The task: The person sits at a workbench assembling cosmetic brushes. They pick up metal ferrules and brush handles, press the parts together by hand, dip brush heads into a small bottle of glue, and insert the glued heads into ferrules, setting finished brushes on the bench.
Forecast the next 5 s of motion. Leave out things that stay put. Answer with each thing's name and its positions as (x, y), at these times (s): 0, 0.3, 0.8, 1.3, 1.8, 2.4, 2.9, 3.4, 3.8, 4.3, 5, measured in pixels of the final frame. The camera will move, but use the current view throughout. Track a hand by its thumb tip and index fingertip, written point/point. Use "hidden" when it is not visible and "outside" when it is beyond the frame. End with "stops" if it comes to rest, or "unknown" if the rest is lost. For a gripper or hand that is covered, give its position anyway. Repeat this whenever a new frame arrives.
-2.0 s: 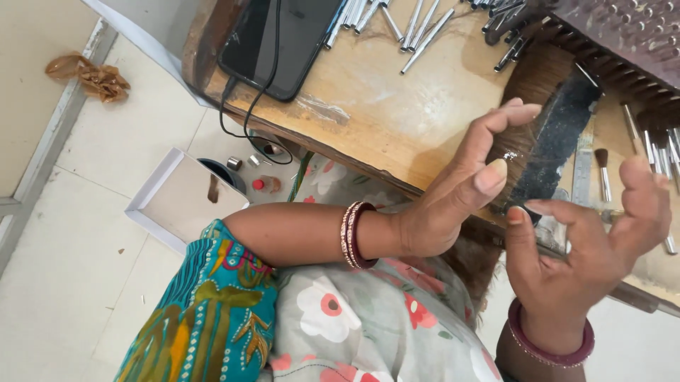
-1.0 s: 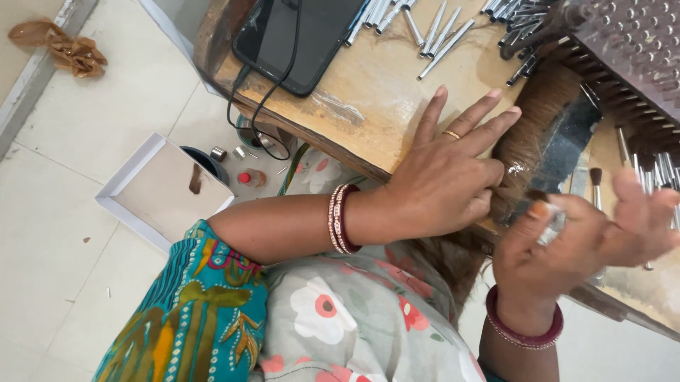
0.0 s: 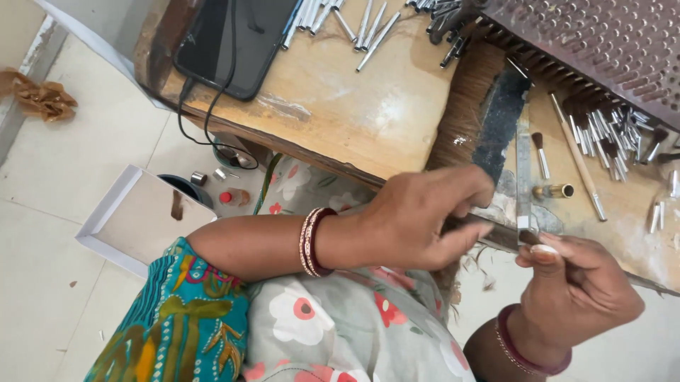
tuft of brown bristles: (528, 237) (526, 235) (523, 232) (586, 230) (595, 216) (611, 194) (584, 211) hidden hidden hidden (584, 235)
brass cylindrical mould: (552, 192) (552, 192) (552, 192) (552, 192) (572, 192) (598, 192) (583, 211) (580, 210) (586, 210) (588, 206) (582, 209)
left hand: (484, 218)/(472, 202) (516, 240)/(497, 232) (506, 221)/(492, 222) (501, 259)/(498, 238) (564, 208)/(629, 154) (578, 202)/(646, 127) (466, 124)/(437, 139) (451, 116)/(435, 114) (433, 109)/(433, 118) (431, 112)/(431, 121) (547, 217)/(543, 190)
right hand: (541, 238)/(544, 241) (525, 241)/(523, 241) (481, 250)/(520, 231) (594, 240)/(587, 235) (585, 202)/(582, 211) (559, 204)/(614, 189) (552, 206)/(574, 218) (548, 207)/(569, 221) (545, 205)/(571, 219) (562, 200)/(586, 208) (625, 255)/(600, 248)

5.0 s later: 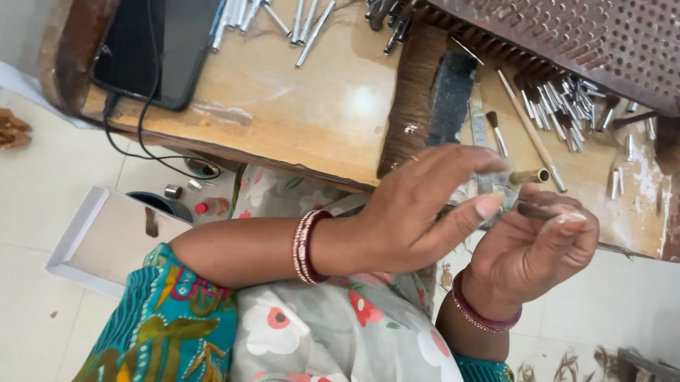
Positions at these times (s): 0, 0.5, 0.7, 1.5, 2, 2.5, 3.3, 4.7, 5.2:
tuft of brown bristles: (537, 210) (516, 220) (528, 219) (564, 219) (491, 221) (481, 224) (490, 249) hidden (424, 167)
silver metal ferrule: hidden hidden hidden hidden (453, 199) (457, 219) (452, 222) (433, 182) (408, 134)
wooden stick with metal tip: (531, 129) (531, 129) (531, 129) (531, 129) (531, 129) (531, 129) (531, 129) (531, 129) (507, 218)
left hand: (490, 199)/(486, 172) (500, 214)/(488, 212) (496, 215)/(481, 217) (321, 21)/(328, 14) (433, 198)/(443, 182) (434, 220)/(448, 203) (431, 222)/(451, 210) (437, 205)/(443, 195) (406, 154)/(410, 151)
right hand: (574, 225)/(553, 221) (519, 234)/(517, 211) (505, 217)/(510, 213) (575, 232)/(558, 229) (511, 225)/(502, 212) (499, 234)/(490, 223) (459, 246)/(481, 217) (557, 181)/(567, 168) (536, 259)/(541, 256)

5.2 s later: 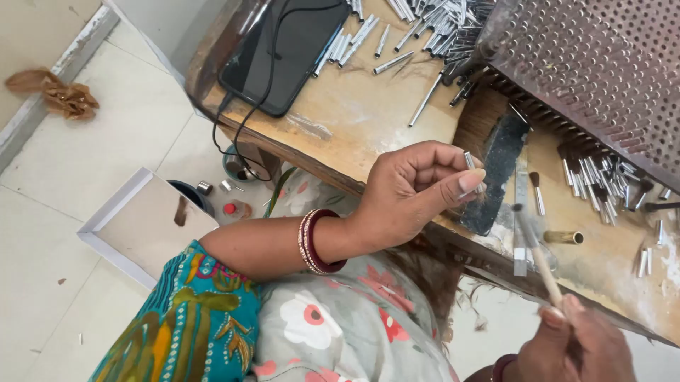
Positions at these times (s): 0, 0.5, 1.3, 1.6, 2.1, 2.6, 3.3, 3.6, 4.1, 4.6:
tuft of brown bristles: (480, 195) (490, 219) (507, 257) (500, 259) (489, 262) (498, 248) (493, 245) (497, 246) (503, 246) (508, 247)
silver metal ferrule: (471, 163) (474, 175) (507, 268) (497, 272) (493, 282) (493, 263) (491, 263) (490, 264) (480, 263) (496, 261)
wooden stick with metal tip: (540, 260) (510, 244) (584, 216) stops
left hand: (467, 180)/(468, 179) (472, 189)/(467, 189) (507, 281)/(498, 261) (496, 251)/(491, 251) (478, 197)/(475, 205) (497, 273)/(482, 269) (495, 262)/(489, 252) (492, 242)/(494, 239) (482, 235)/(473, 245) (491, 269)/(488, 264)
right hand: (560, 306)/(565, 305) (528, 291)/(538, 293) (495, 278)/(498, 264) (491, 284)/(495, 272) (492, 293)/(497, 277) (494, 270)/(500, 276) (484, 267)/(495, 253) (480, 269)/(488, 262) (471, 272)/(483, 266) (460, 280)/(477, 282)

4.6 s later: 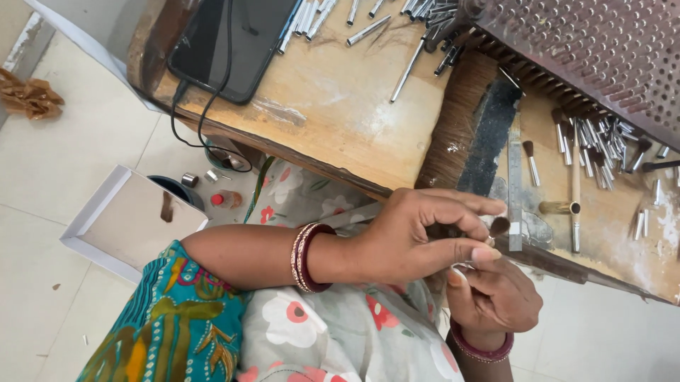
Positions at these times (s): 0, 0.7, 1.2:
tuft of brown bristles: (499, 226) (505, 252) (508, 250)
silver metal ferrule: (488, 242) (506, 270) (508, 266)
left hand: (481, 252)/(478, 247) (449, 276)/(439, 271) (453, 271)/(453, 265)
right hand: (453, 263)/(470, 264) (512, 278)/(514, 276) (511, 277)/(516, 275)

